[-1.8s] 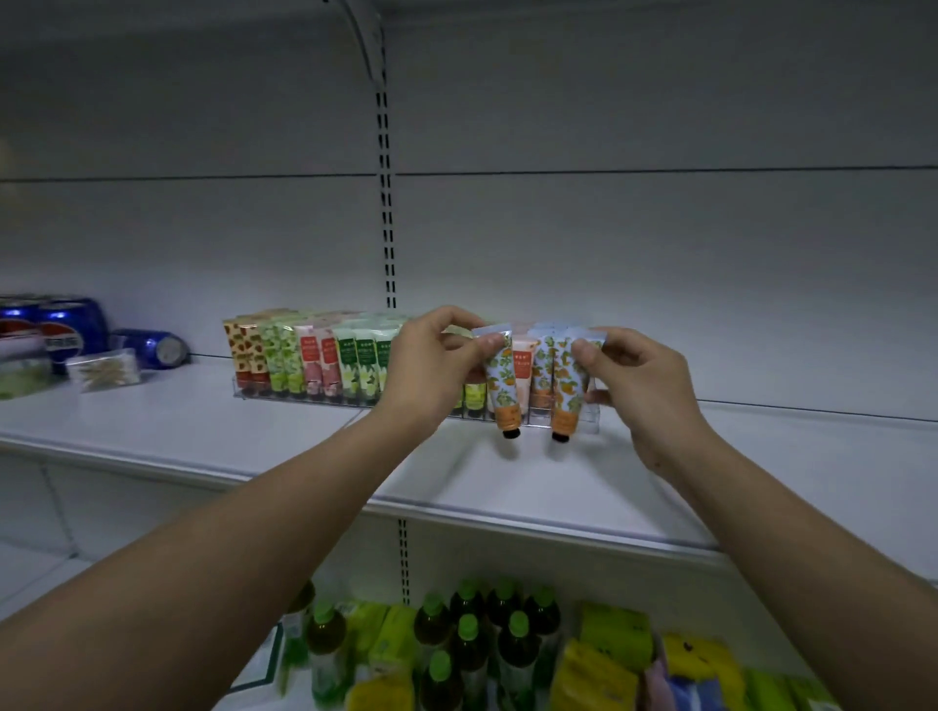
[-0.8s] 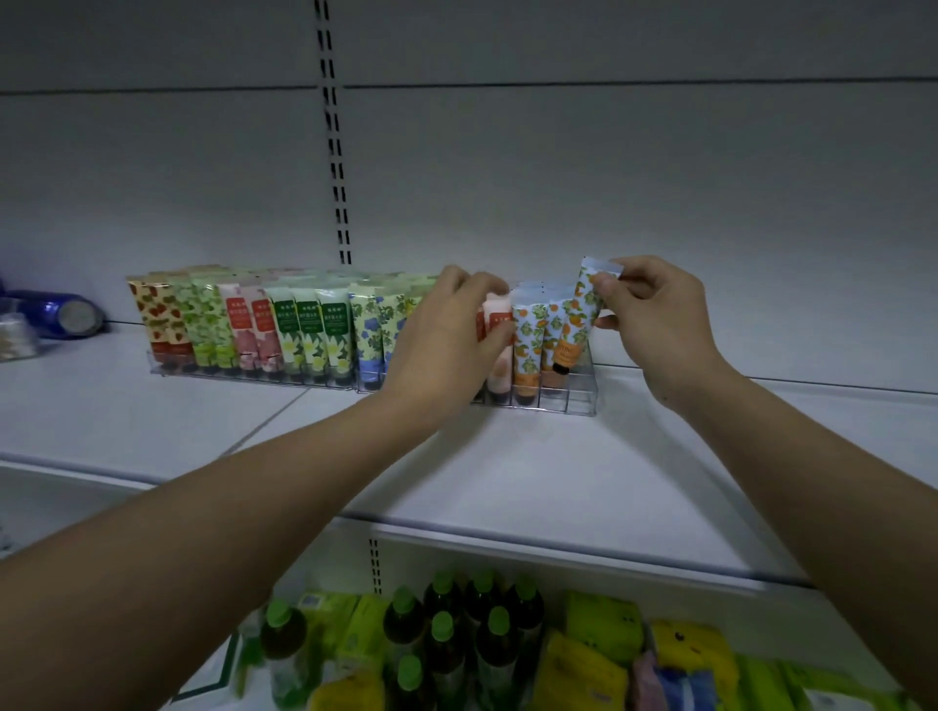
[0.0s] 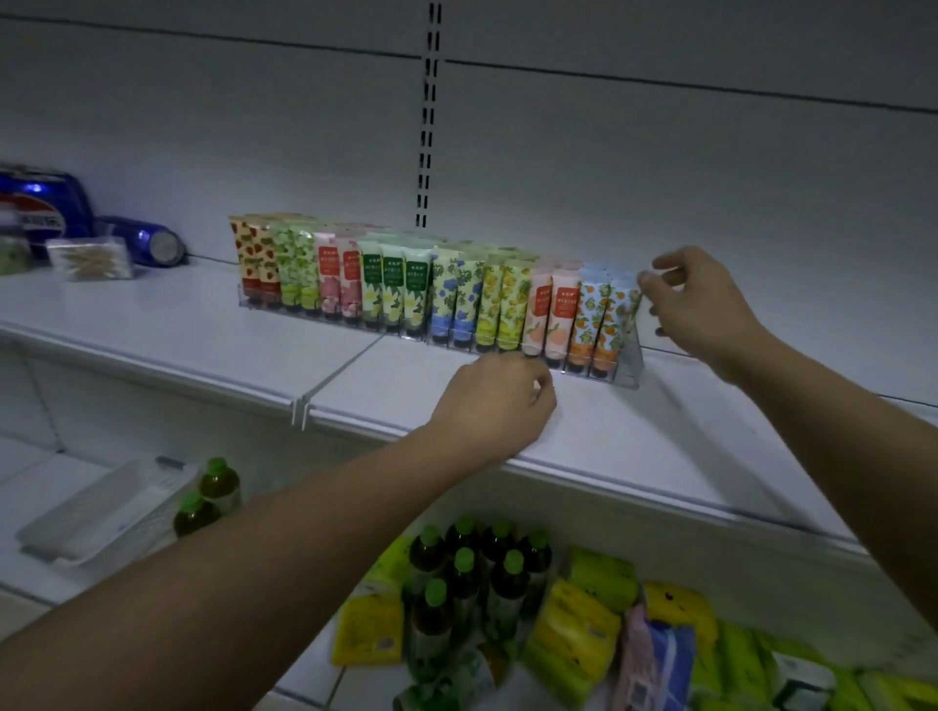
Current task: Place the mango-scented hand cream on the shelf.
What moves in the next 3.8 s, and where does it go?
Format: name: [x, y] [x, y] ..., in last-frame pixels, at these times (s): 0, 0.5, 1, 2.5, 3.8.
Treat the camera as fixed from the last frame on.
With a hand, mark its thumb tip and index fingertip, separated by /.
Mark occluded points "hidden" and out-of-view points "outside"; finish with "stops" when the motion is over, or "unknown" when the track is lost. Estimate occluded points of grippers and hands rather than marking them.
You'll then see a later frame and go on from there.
green and white floral hand cream tube: hidden hidden hidden [282, 620] [598, 354]
green and white floral hand cream tube: hidden outside outside [353, 606] [648, 298]
left hand: [550, 380]/[548, 384] [346, 523]/[363, 520] outside [307, 627]/[300, 594] [596, 359]/[592, 296]
right hand: [639, 270]/[647, 264] [359, 432]/[368, 452] outside [344, 571]/[322, 596] [655, 281]/[649, 273]

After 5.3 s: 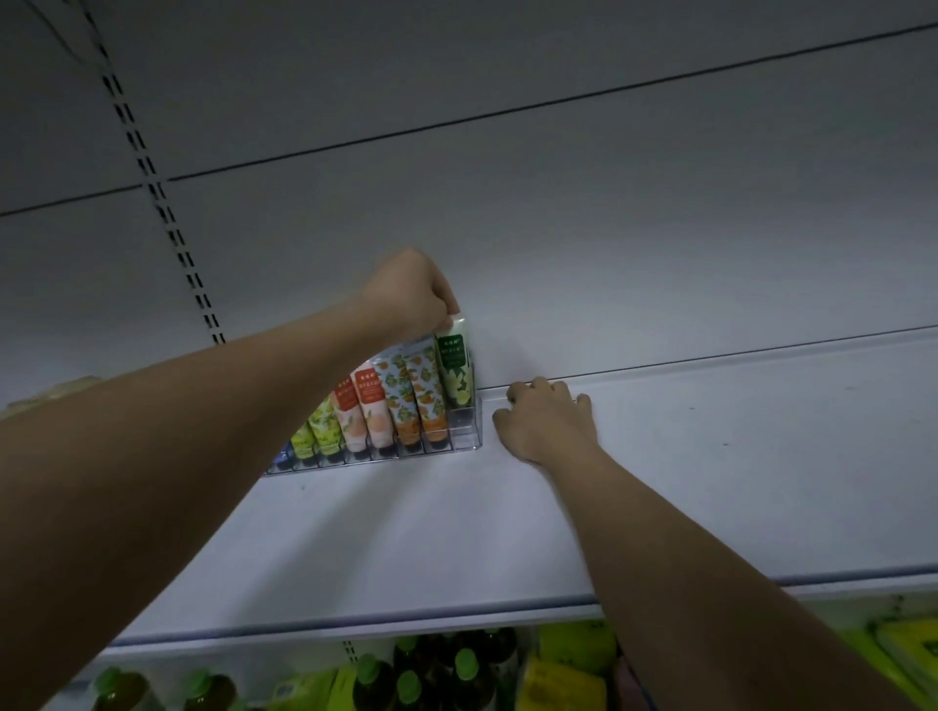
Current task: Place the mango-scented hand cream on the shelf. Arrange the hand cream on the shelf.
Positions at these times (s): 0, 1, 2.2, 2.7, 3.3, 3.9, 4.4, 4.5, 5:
green and white floral hand cream tube: [454, 362] [477, 355] stops
green and white floral hand cream tube: outside outside outside outside [192, 461] [443, 379] [456, 391] stops
left hand: [447, 316]/[455, 312] [142, 703]/[163, 692] outside outside [193, 514]/[221, 493] [379, 530]/[387, 478] [377, 531]/[384, 482] [364, 520]/[378, 476] [382, 295]/[390, 291]
right hand: [507, 402]/[512, 389] [138, 622]/[158, 647] outside outside [209, 402]/[238, 414] [452, 346]/[438, 349] [452, 355]/[450, 346] [449, 317]/[459, 314] [412, 277]/[404, 280]

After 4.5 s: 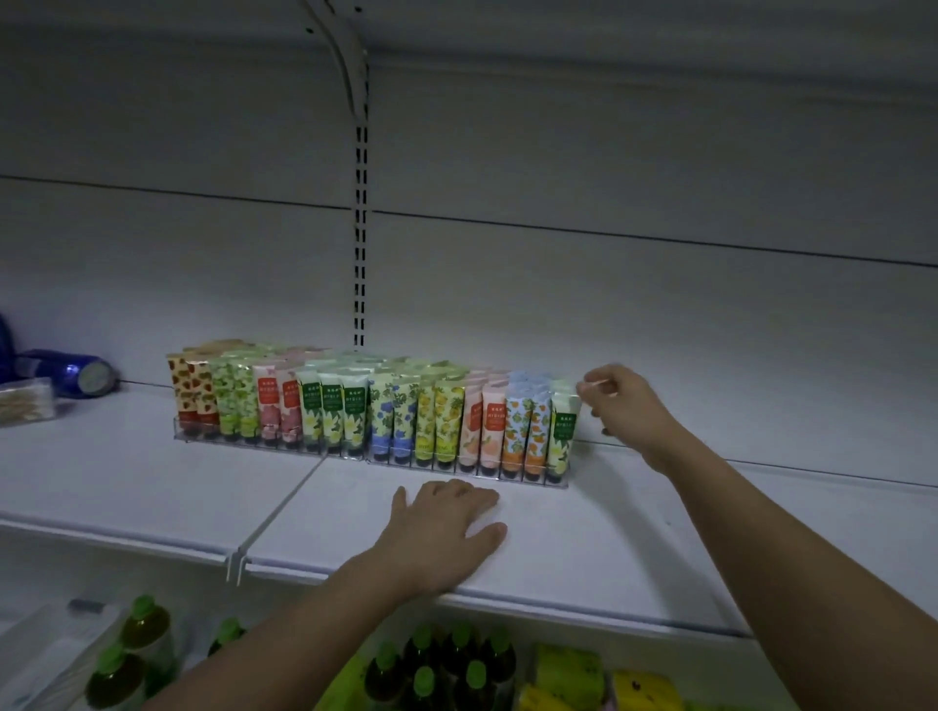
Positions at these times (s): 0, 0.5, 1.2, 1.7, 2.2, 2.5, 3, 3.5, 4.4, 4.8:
left hand: [504, 522]/[502, 490] [516, 345]/[521, 342] [517, 369]/[528, 366] [529, 367]/[531, 366] [529, 370]/[535, 370] [527, 371]/[537, 369] [525, 358]/[531, 355] [525, 377]/[532, 374] [531, 363]/[532, 362] [529, 382]/[531, 383]
right hand: [579, 381]/[582, 379] [545, 337]/[538, 338] [539, 371]/[531, 371] [569, 367]/[557, 367] [559, 375]/[555, 373] [556, 375]/[556, 373] [551, 363]/[548, 360] [535, 380]/[540, 380] [548, 370]/[546, 369] [530, 390]/[535, 386]

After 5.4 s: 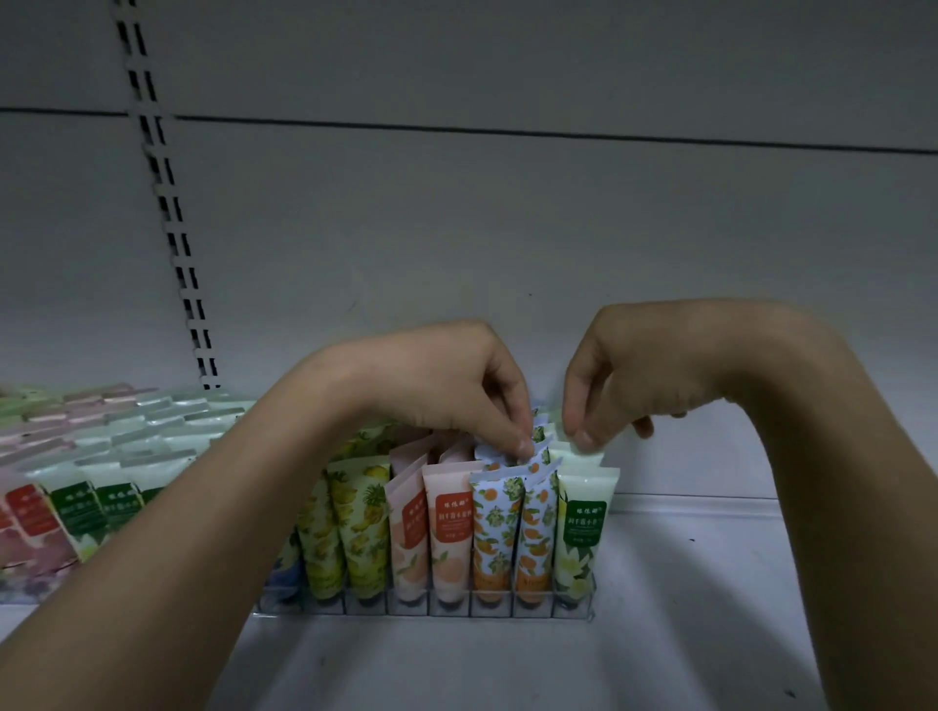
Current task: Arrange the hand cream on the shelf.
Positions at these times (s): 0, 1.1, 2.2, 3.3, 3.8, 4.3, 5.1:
left hand: [539, 452]/[533, 440] [512, 362]/[521, 364] [536, 476]/[534, 446] [410, 445]/[412, 452] [404, 459]/[426, 453] [398, 458]/[422, 453] [437, 411]/[439, 413]
right hand: [574, 447]/[573, 441] [555, 337]/[555, 354] [542, 490]/[550, 464] [436, 382]/[437, 387] [427, 472]/[423, 472] [428, 471]/[431, 471] [432, 432]/[441, 432]

